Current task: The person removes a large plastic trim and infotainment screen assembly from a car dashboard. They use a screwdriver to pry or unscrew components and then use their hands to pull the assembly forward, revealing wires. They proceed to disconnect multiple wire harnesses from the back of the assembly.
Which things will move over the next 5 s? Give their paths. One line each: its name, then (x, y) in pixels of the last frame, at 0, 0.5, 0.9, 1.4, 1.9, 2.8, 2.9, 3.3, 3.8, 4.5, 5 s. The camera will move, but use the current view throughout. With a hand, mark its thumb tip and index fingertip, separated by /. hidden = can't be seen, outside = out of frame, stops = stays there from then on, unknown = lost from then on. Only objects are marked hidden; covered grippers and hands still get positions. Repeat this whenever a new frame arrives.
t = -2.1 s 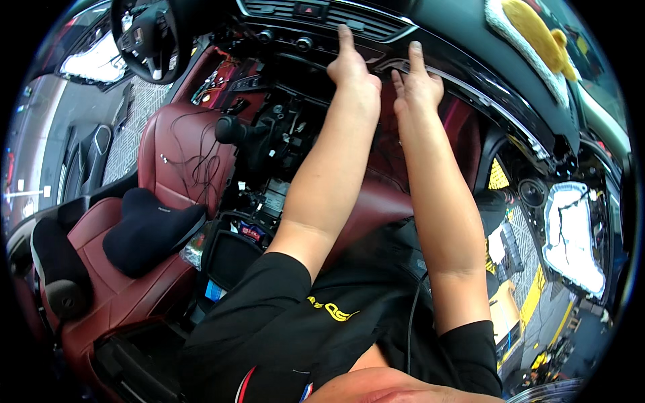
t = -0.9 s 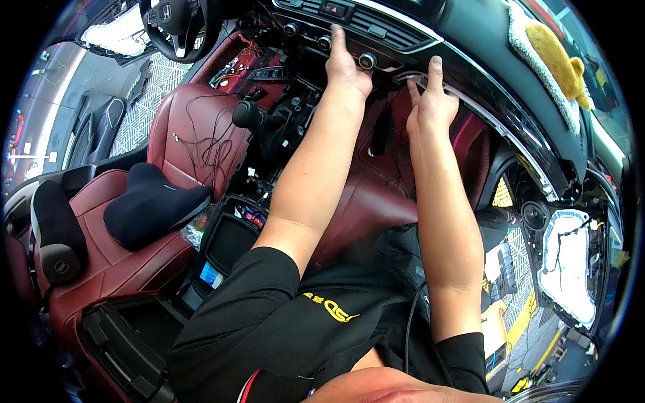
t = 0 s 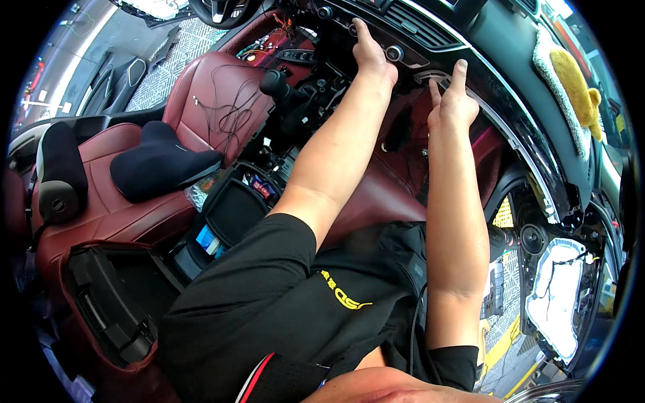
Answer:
long black dashboard trim with air vents and climate knobs: (435, 48) (440, 49) (448, 51) (450, 53) (463, 54) (459, 63) (437, 55) (432, 56) (429, 74) (384, 77) (313, 92)
black console storage compartment with silver-edged lid: (343, 55) (363, 68) (355, 62) (365, 63) (356, 67) (319, 64) (319, 64) (319, 64) hidden hidden hidden
left hand: (356, 21)/(381, 21) (366, 50)/(361, 48) (373, 51)/(375, 52) (380, 49)/(383, 50) (382, 53)/(382, 45) (355, 41)/(338, 37) (352, 30)/(347, 26) (336, 14)/(346, 9) (316, 23)/(340, 11) (302, 18)/(317, 14) (294, 25)/(315, 23)
right hand: (462, 61)/(456, 74) (470, 63)/(462, 75) (473, 62)/(467, 77) (474, 64)/(468, 77) (488, 65)/(479, 72) (485, 67)/(478, 73) (484, 71)/(476, 76) (467, 77)/(464, 85) (429, 103)/(443, 96) (417, 115)/(419, 106) (408, 123)/(419, 101)

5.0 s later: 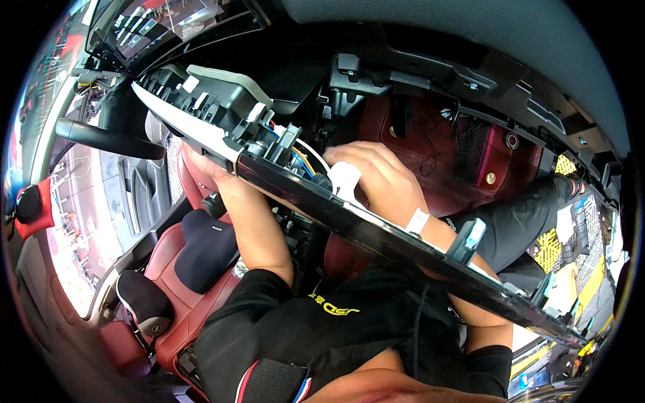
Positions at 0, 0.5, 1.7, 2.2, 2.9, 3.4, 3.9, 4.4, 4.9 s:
long black dashboard trim with air vents and climate knobs: (257, 169) (285, 136) (247, 153) (236, 150) (218, 155) (222, 158) (221, 169) (292, 112) (352, 47)
black console storage compartment with silver-edged lid: hidden hidden (245, 138) (260, 120) (257, 103) (253, 111) (246, 128) (265, 129) (265, 129)
left hand: (188, 131)/(202, 107) (175, 126)/(189, 98) (184, 115)/(190, 85) (193, 101)/(210, 65) (195, 99)/(213, 67) (192, 101)/(218, 67) (190, 104)/(217, 68) (198, 87)/(220, 57) (189, 90)/(212, 57)
right hand: (340, 191)/(335, 157) (311, 160)/(325, 131) (336, 147)/(323, 123) (361, 137)/(371, 118) (345, 116)/(351, 102) (346, 131)/(351, 116) (329, 140)/(339, 122) (341, 144)/(356, 137) (367, 141)/(404, 112)

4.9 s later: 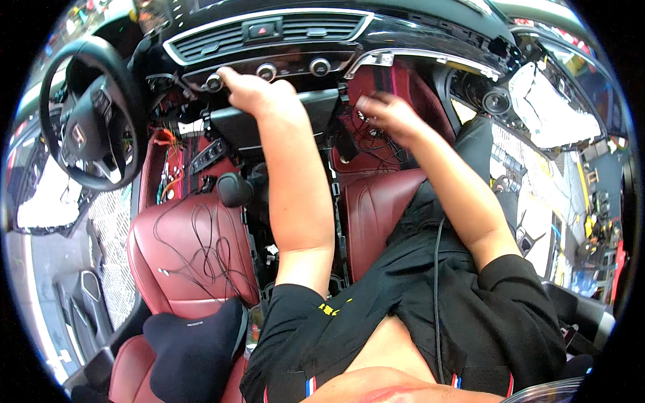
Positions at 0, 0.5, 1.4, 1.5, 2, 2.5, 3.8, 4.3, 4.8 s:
long black dashboard trim with air vents and climate knobs: (345, 42) (338, 37) (347, 38) (348, 37) (336, 40) (337, 40) (332, 38) stops
left hand: (215, 71)/(231, 60) (215, 72)/(233, 58) (266, 58)/(223, 64) (260, 56)/(215, 63) (241, 46)/(191, 59) (256, 39)/(195, 51) unknown
right hand: (360, 102)/(365, 98) (411, 34)/(405, 35) (413, 41)/(409, 42) (413, 41)/(409, 42) (411, 34)/(401, 38) (409, 29)/(397, 39) (482, 113)/(476, 115) (484, 129)/(477, 129) (497, 150)/(488, 147)

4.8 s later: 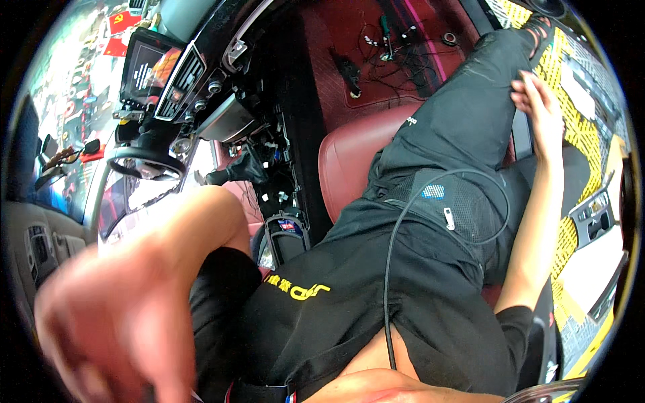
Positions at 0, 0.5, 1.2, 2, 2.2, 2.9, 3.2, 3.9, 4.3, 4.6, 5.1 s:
long black dashboard trim with air vents and climate knobs: (207, 65) (207, 65) (207, 65) (207, 65) (207, 65) (207, 65) (206, 63) (206, 59) (202, 57) (212, 54) (203, 78)
black console storage compartment with silver-edged lid: (226, 119) (226, 119) (226, 119) (244, 111) (242, 114) (249, 114) (252, 108) (251, 110) (256, 116) (251, 115) (254, 125)
right hand: (528, 83)/(519, 75) (557, 99)/(553, 93) (249, 149)/(239, 107) (255, 101)/(267, 87) (256, 107)/(265, 95) (270, 99)/(278, 90) (212, 93)/(190, 89) (213, 86)/(177, 95) (211, 90)/(179, 95) (206, 91)/(176, 93) (268, 107)/(277, 85)

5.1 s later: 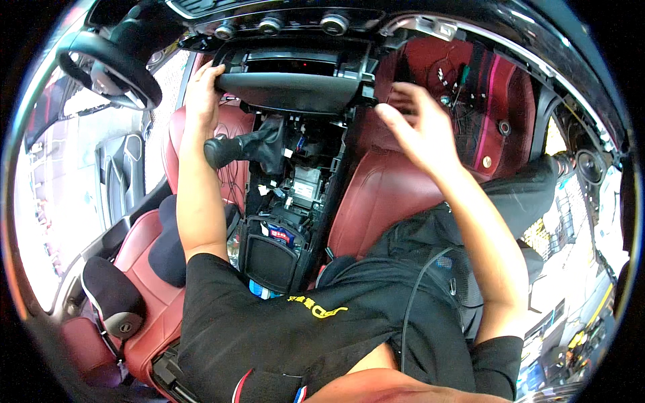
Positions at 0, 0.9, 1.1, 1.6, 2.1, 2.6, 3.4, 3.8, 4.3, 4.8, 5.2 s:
long black dashboard trim with air vents and climate knobs: (388, 8) (388, 8) (388, 8) (388, 8) (388, 8) (388, 8) (388, 8) (388, 8) (388, 8) outside outside
black console storage compartment with silver-edged lid: (289, 87) (282, 75) (287, 76) (285, 77) (268, 75) (274, 73) (272, 79) (275, 74) (288, 71) stops
left hand: (219, 65)/(222, 63) (203, 57)/(212, 58) (203, 54)/(210, 53) (211, 46)/(213, 41) (207, 46)/(212, 48) (207, 48)/(208, 48) (210, 47)/(208, 47) (209, 46)/(205, 48) (192, 33)/(193, 36) (185, 12)/(202, 16) (197, 6)/(206, 17)
right hand: (379, 108)/(395, 84) (347, 93)/(355, 92) (352, 91)/(358, 86) (353, 95)/(355, 89) (337, 108)/(335, 101) (349, 110)/(341, 90) (341, 113)/(343, 101) (348, 105)/(351, 94) (467, 156)/(463, 129) unknown

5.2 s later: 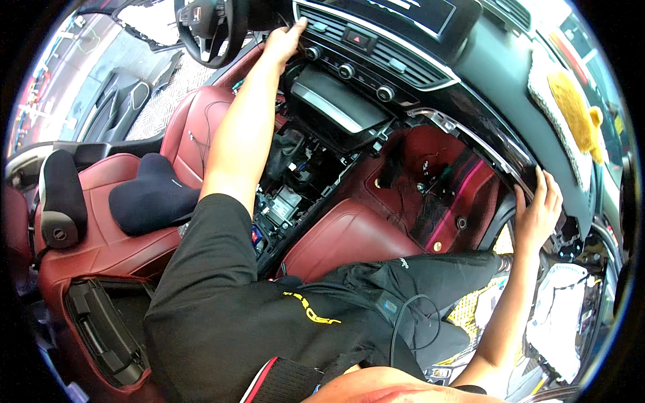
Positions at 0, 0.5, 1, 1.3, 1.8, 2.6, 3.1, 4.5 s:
long black dashboard trim with air vents and climate knobs: (428, 89) (435, 86) (438, 87) (443, 85) (429, 85) (406, 98) (395, 104) (374, 134)
left hand: (302, 20)/(295, 32) (306, 20)/(290, 30) (311, 20)/(305, 32) (302, 17)/(309, 30) (286, 12)/(286, 29) (255, 21)/(274, 24) (256, 18)/(274, 22) (237, 20)/(270, 18)
right hand: (523, 186)/(541, 165) (529, 188)/(544, 160) (529, 192)/(544, 162) (530, 192)/(545, 159) (530, 214)/(546, 179) (531, 222)/(545, 187) (526, 237)/(544, 204) (541, 285)/(536, 256)

